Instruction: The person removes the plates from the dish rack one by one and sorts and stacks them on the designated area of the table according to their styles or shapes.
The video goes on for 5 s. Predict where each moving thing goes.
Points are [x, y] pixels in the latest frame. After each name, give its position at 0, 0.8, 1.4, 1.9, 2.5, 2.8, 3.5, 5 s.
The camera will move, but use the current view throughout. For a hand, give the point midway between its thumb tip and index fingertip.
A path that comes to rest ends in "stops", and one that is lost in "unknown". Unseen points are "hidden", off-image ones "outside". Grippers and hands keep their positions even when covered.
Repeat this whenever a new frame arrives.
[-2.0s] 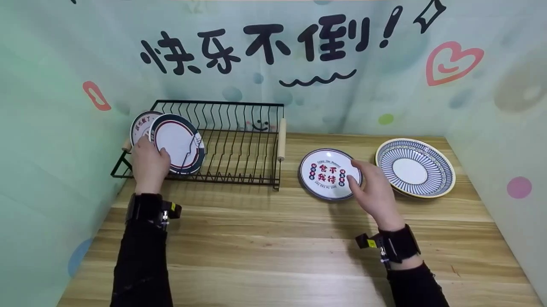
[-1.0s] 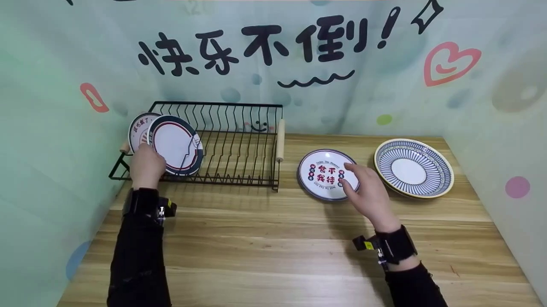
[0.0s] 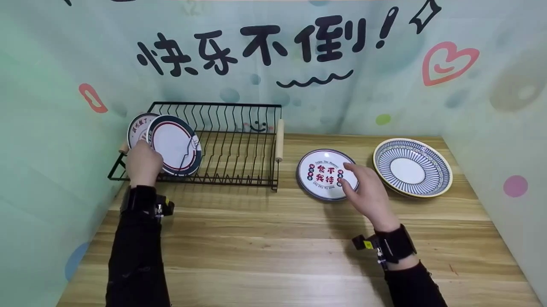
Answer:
white plate with dark teal rim and red ring: [174, 146] [165, 137] [158, 129] [162, 120] [177, 114] [191, 115] [221, 121] [272, 140]
left hand: [148, 145] [142, 138] [137, 136] [140, 131] [151, 128] [163, 128] [192, 134] [239, 146]

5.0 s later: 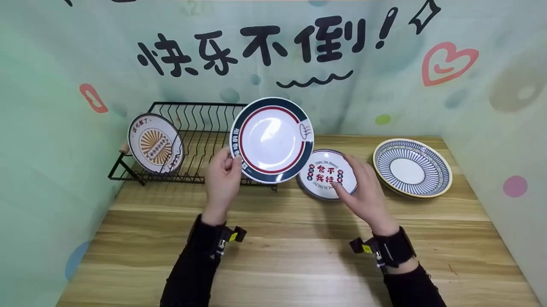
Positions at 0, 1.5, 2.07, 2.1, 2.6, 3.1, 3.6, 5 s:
white plate with dark teal rim and red ring: [272, 140] [305, 163] [308, 165] [308, 165] [317, 161] [324, 158] [328, 158] [331, 166]
left hand: [238, 146] [269, 163] [273, 165] [273, 165] [271, 161] [265, 158] [254, 153] [234, 148]
right hand: [337, 163] [338, 166] [341, 168] [341, 168] [349, 165] [354, 162] [357, 161] [358, 168]

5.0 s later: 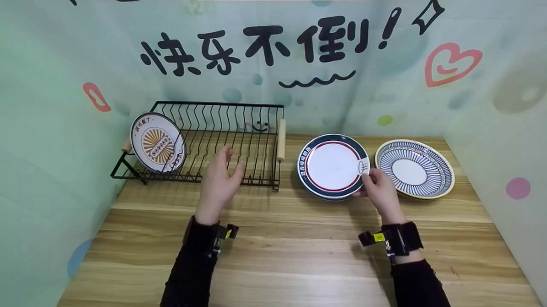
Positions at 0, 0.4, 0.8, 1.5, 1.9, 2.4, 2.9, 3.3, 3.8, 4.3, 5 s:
left hand: [236, 148] [232, 147] [228, 145] [224, 144] [222, 144] [217, 143] [212, 141] [206, 142] [196, 142] [184, 139] [162, 134]
right hand: [360, 169] [360, 171] [360, 174] [359, 176] [358, 177] [358, 178] [356, 178] [355, 180] [359, 173] [356, 168] [357, 163]

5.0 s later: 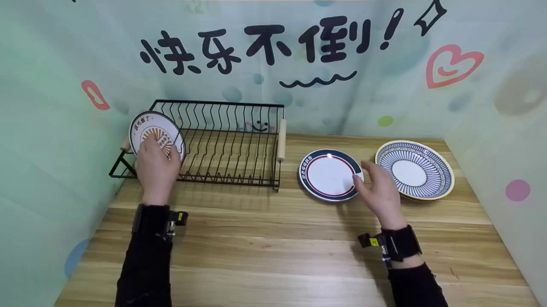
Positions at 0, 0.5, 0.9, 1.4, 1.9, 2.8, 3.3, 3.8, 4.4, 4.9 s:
white plate with orange sunburst pattern: [156, 142] [156, 142] [156, 142] [156, 142] [156, 142] [157, 142] [158, 142] [157, 141] [152, 132] [147, 121]
left hand: [162, 133] [152, 132] [145, 130] [135, 133] [131, 136] [136, 140] [133, 142] [134, 144] [131, 135] [125, 129]
right hand: [357, 164] [356, 163] [353, 163] [349, 165] [346, 166] [341, 169] [340, 170] [335, 172] stops

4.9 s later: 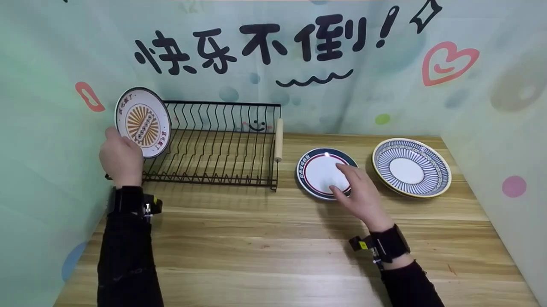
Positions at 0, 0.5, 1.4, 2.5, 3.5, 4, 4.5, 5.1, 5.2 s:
white plate with orange sunburst pattern: [143, 122] [150, 117] [174, 112] [212, 113] [247, 118] [254, 123] [267, 129] [283, 137] [287, 140]
left hand: [121, 130] [127, 129] [148, 122] [186, 127] [217, 133] [225, 137] [234, 138] [250, 144] [253, 146]
right hand: [333, 170] [335, 167] [338, 165] [343, 162] [345, 160] stops

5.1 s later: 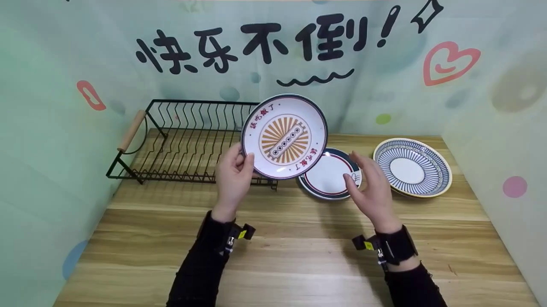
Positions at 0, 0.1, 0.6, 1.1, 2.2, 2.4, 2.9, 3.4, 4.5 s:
white plate with orange sunburst pattern: [284, 136] [288, 139] [303, 150] [316, 162] [320, 170] [320, 170] [327, 167] [332, 162] [337, 163]
left hand: [251, 143] [254, 145] [269, 152] [281, 159] [285, 163] [285, 163] [278, 158] [273, 157] [259, 148]
right hand: [348, 158] [348, 158] [350, 157] [354, 155] [356, 164] [356, 164] [363, 160] [368, 160] [368, 163]

